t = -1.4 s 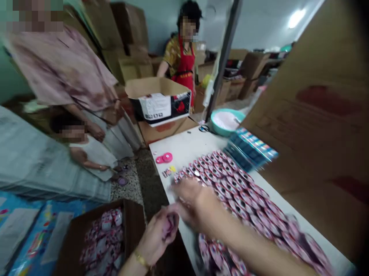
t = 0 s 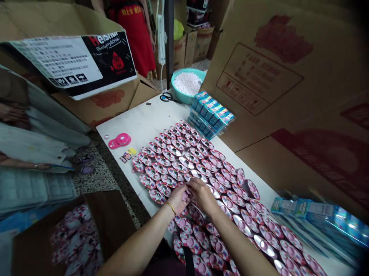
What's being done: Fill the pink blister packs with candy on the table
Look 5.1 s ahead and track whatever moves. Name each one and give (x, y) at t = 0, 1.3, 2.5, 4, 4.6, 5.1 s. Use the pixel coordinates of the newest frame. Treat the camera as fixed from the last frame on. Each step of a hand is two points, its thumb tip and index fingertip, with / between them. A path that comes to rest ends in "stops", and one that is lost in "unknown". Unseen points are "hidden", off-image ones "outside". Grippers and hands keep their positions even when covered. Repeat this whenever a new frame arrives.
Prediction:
handful of round pink foil candies: (186, 196) (183, 186) (182, 204) (166, 211) (150, 231) (153, 224)
left hand: (187, 183)/(188, 186) (189, 183)/(186, 183) (182, 188)/(187, 192) (171, 209)/(167, 208) (152, 212)/(158, 212) (152, 201)/(165, 202)
right hand: (191, 188)/(183, 184) (192, 179)/(192, 174) (187, 197)/(183, 198) (180, 197)/(180, 192) (189, 187)/(189, 184) (188, 185)/(190, 178)

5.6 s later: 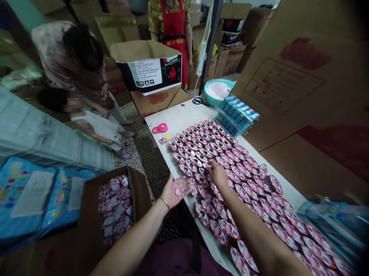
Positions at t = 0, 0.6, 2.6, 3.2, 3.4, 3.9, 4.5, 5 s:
handful of round pink foil candies: hidden hidden hidden (198, 225) (191, 211) (187, 203) (172, 189) (177, 190)
left hand: (172, 174)/(184, 177) (173, 163)/(180, 167) (253, 255)/outside (202, 211)/(206, 217) (198, 202)/(200, 205) (196, 199)/(199, 203) (178, 184)/(181, 185) (184, 186)/(186, 188)
right hand: (205, 168)/(205, 164) (208, 171)/(207, 168) outside (209, 224)/(205, 220) (201, 215)/(199, 213) (200, 207)/(203, 208) (203, 210)/(206, 206) (188, 192)/(188, 190)

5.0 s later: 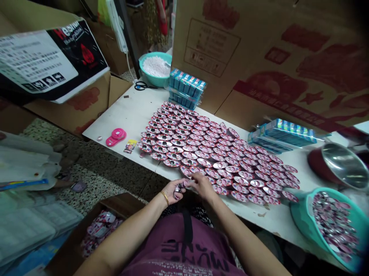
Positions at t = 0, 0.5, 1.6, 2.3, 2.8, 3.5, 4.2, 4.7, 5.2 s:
handful of round pink foil candies: (180, 189) (169, 182) (147, 173) (156, 176) (145, 161) (154, 159) (149, 156) (147, 167) (143, 172)
left hand: (184, 181)/(186, 181) (170, 172)/(172, 173) (149, 164)/(152, 165) (158, 163)/(161, 168) (144, 152)/(145, 153) (153, 150)/(155, 151) (147, 149)/(150, 149) (147, 161)/(152, 157) (145, 166)/(147, 161)
right hand: (190, 183)/(189, 181) (191, 161)/(192, 158) (172, 161)/(172, 158) (163, 162)/(164, 166) (176, 148)/(176, 144) (155, 161)/(150, 162) (173, 153)/(174, 150) (154, 166)/(149, 164) (151, 167)/(147, 164)

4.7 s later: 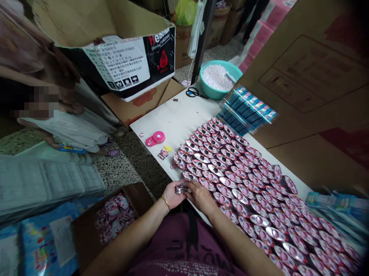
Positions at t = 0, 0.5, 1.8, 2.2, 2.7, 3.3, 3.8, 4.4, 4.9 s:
handful of round pink foil candies: (180, 189) (174, 193) (174, 193) (170, 188) (174, 182) (157, 180) (169, 179) hidden hidden
left hand: (182, 182)/(187, 179) (178, 187)/(181, 182) (181, 186)/(183, 183) (174, 181)/(177, 176) (170, 168)/(178, 170) (155, 167)/(162, 171) (165, 165)/(172, 172) (166, 165)/(166, 164) (166, 162)/(167, 161)
right hand: (187, 192)/(182, 186) (184, 191)/(180, 185) (184, 190)/(177, 187) (195, 169)/(196, 166) (179, 176)/(177, 173) (178, 159)/(180, 154) (171, 177)/(165, 176) (175, 158)/(174, 154) (172, 159)/(172, 158)

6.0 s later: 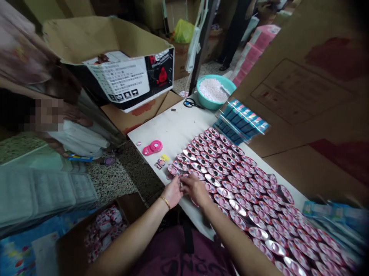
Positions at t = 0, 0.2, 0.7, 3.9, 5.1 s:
left hand: (179, 175)/(186, 177) (185, 181)/(189, 180) (173, 179)/(171, 176) outside (200, 175)/(201, 175)
right hand: (187, 184)/(184, 179) (199, 186)/(195, 183) (214, 179)/(216, 176) outside (227, 169)/(225, 169)

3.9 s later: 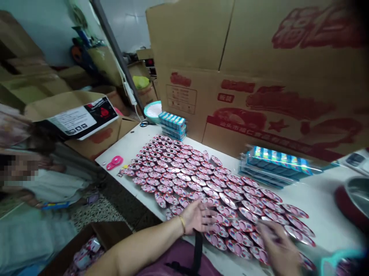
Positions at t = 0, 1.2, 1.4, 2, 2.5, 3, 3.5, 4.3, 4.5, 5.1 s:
handful of round pink foil candies: hidden (135, 170) (135, 167) (140, 162) (146, 162) (142, 160) (146, 162) (146, 156) (147, 158) (144, 157)
left hand: (200, 198)/(212, 206) (137, 165)/(139, 165) (137, 162)/(139, 162) (143, 157)/(143, 157) (148, 157)/(149, 158) (143, 155)/(145, 156) (148, 157)/(149, 157) (147, 151)/(150, 151) (148, 154)/(149, 154) (147, 151)/(148, 153)
right hand: (259, 229)/(259, 225) (163, 157)/(163, 158) (164, 157)/(166, 156) (154, 155)/(156, 154) (158, 154)/(156, 154) (167, 154)/(171, 151) (143, 159)/(141, 160) (169, 149)/(172, 146) (152, 154)/(147, 152) (174, 144)/(176, 144)

